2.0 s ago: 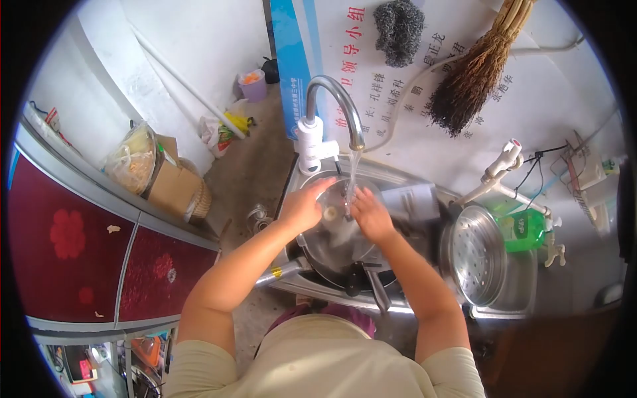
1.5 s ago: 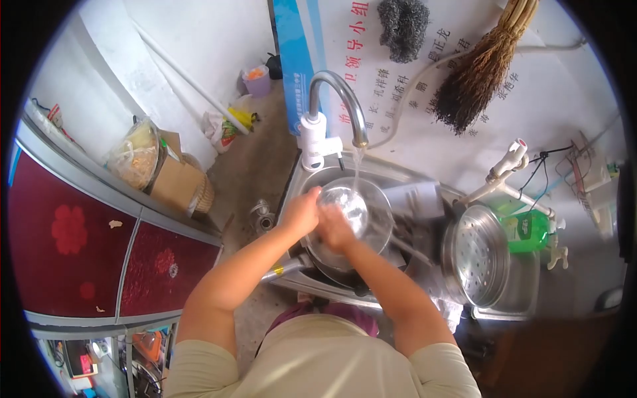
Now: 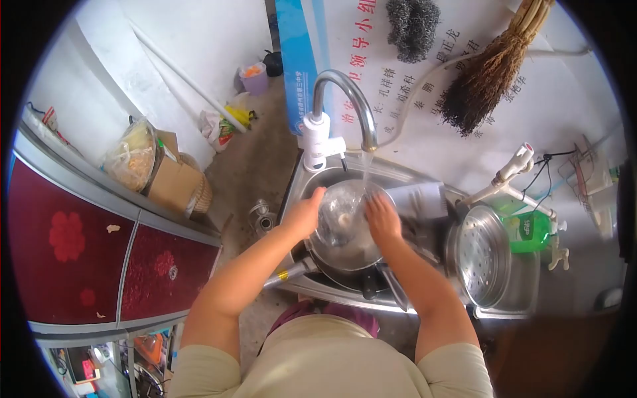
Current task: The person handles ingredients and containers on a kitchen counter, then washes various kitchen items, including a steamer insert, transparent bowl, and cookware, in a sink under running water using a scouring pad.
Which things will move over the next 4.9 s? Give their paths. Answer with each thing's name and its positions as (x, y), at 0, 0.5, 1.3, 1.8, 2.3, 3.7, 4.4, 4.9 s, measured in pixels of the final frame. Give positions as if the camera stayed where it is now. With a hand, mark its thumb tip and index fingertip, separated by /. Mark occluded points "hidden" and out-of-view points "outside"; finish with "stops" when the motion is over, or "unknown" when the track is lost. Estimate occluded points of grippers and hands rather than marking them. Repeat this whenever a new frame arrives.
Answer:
transparent bowl: (348, 224) (353, 218) (354, 229) (361, 222) (369, 221) (364, 224) (351, 219) (375, 208)
steel wool scouring pad: (365, 209) (372, 208) (383, 205) hidden hidden (386, 222) (392, 216) (381, 216)
left hand: (312, 216)/(323, 194) (312, 221)/(320, 191) (318, 225)/(340, 189) (337, 200)/(336, 194) (359, 194)/(359, 188) (346, 204)/(364, 191) (328, 220)/(309, 207) (361, 203)/(357, 191)
right hand: (370, 216)/(368, 200) (334, 216)/(327, 196) (384, 200)/(385, 197) (377, 185)/(377, 178) (382, 187)/(377, 177) (379, 229)/(383, 195) (390, 214)/(395, 208) (375, 225)/(390, 194)

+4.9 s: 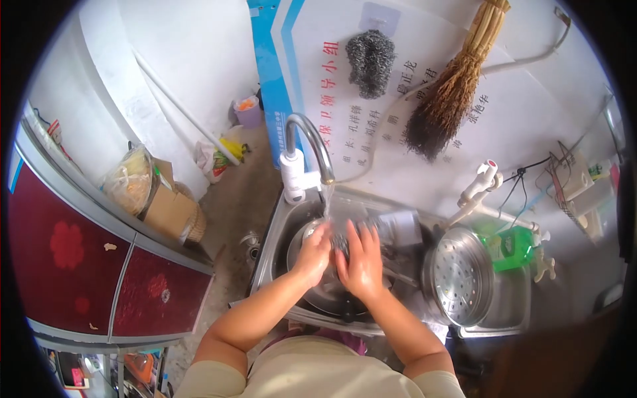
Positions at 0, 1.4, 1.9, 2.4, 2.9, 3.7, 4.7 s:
transparent bowl: (343, 235) (326, 248) (329, 246) (327, 238) (332, 239) (319, 252) (323, 248)
steel wool scouring pad: (347, 242) (353, 218) (358, 227) (362, 236) (356, 257) (316, 214) (373, 239)
left hand: (331, 231)/(330, 220) (313, 217)/(321, 225) (320, 224)/(326, 227) (300, 204)/(314, 203) (327, 225)/(337, 222) (302, 213)/(320, 223) (324, 244)/(333, 214)
right hand: (343, 250)/(354, 221) (349, 221)/(354, 212) (351, 207)/(345, 205) (371, 219)/(352, 221) (359, 239)/(342, 242) (315, 215)/(322, 204) (369, 236)/(375, 229)

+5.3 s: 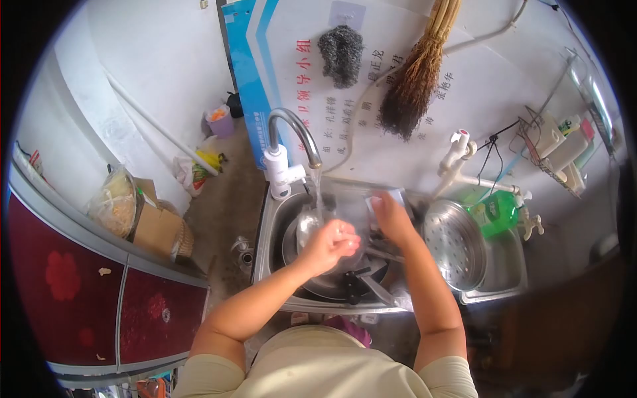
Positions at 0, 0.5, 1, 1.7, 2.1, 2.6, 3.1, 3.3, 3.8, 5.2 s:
transparent bowl: (338, 234) (354, 229) (352, 238) (327, 229) (324, 231) (331, 240) (326, 234) (327, 222) (317, 222) (347, 233)
left hand: (348, 244)/(352, 231) (341, 285)/(341, 268) (295, 208)/(293, 192) (277, 205)/(277, 201) (286, 216)/(280, 209) (291, 244)/(295, 223) (293, 233)/(296, 236) (293, 205)/(295, 225) (299, 200)/(302, 223) (309, 263)/(314, 246)
right hand: (368, 207)/(375, 193) (382, 220)/(386, 198) (393, 237)/(391, 220) (364, 237)/(363, 221) (360, 233)/(361, 218) (369, 226)/(371, 222) (343, 220)/(361, 206) (344, 195)/(357, 198) (311, 216)/(323, 193) (382, 239)/(387, 231)

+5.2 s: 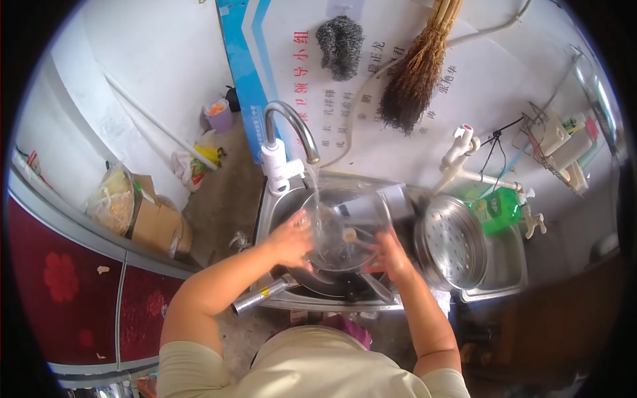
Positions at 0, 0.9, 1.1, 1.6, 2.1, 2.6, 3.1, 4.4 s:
transparent bowl: (346, 229) (333, 229) (323, 232) (333, 226) (320, 241) (309, 221) (322, 225) (359, 227)
left hand: (307, 260)/(313, 242) (295, 242)/(294, 212) (283, 238)/(284, 217) (293, 228)/(292, 219) (281, 235)/(282, 223) (279, 216)/(272, 188) (316, 224)/(301, 179) (323, 274)/(304, 229)
right hand: (382, 235)/(387, 227) (371, 242)/(372, 224) (362, 249)/(363, 232) (378, 234)/(379, 206) (365, 245)/(361, 238) (347, 247)/(345, 242) (353, 249)/(351, 241) (410, 240)/(405, 239)

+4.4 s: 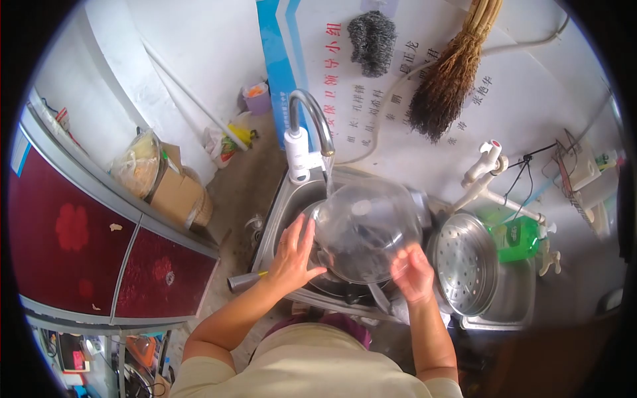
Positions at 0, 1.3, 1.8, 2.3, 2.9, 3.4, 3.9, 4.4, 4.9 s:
transparent bowl: (367, 229) (276, 280) (219, 263) (259, 291) (139, 397) outside outside outside hidden
left hand: (323, 270)/(311, 221) (252, 288)/(239, 249) (237, 282)/(189, 236) (286, 303)/(243, 285) outside outside outside outside (92, 397)/(92, 395)
right hand: (417, 253)/(412, 250) (316, 328)/(321, 325) (318, 298)/(320, 277) (329, 290)/(334, 267) (163, 383)/(164, 362) outside outside (100, 390)/(101, 391) (100, 392)/(101, 392)

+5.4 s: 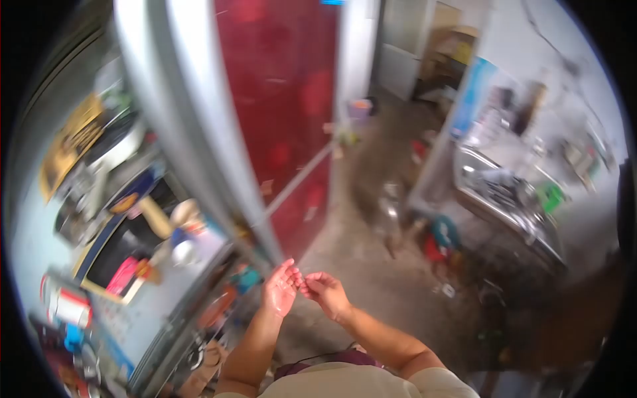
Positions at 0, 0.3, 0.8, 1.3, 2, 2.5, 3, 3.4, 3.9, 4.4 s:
steel wool scouring pad: hidden hidden (499, 170) (485, 172) (483, 186) (482, 183) (480, 179) (485, 179) (485, 164) (485, 159)
slotted metal tongs: hidden hidden (499, 190) (499, 190) (494, 177) (489, 163) (479, 165) (481, 161) stops
left hand: (283, 266)/(291, 261) (443, 226)/(447, 226) (487, 164)/(486, 170) (474, 177)/(472, 179) (478, 185)/(474, 186) (492, 163)/(493, 169) (484, 167)/(481, 168) (483, 165)/(483, 166) (488, 169)/(489, 171) (486, 164)/(488, 166)
right hand: (309, 280)/(308, 278) (453, 245)/(452, 245) (495, 194)/(494, 194) (481, 183)/(484, 175) (500, 180)/(500, 178) (492, 168)/(491, 168) (476, 184)/(478, 181) (490, 174)/(490, 179) (485, 160)/(484, 164) (485, 155)/(482, 157)

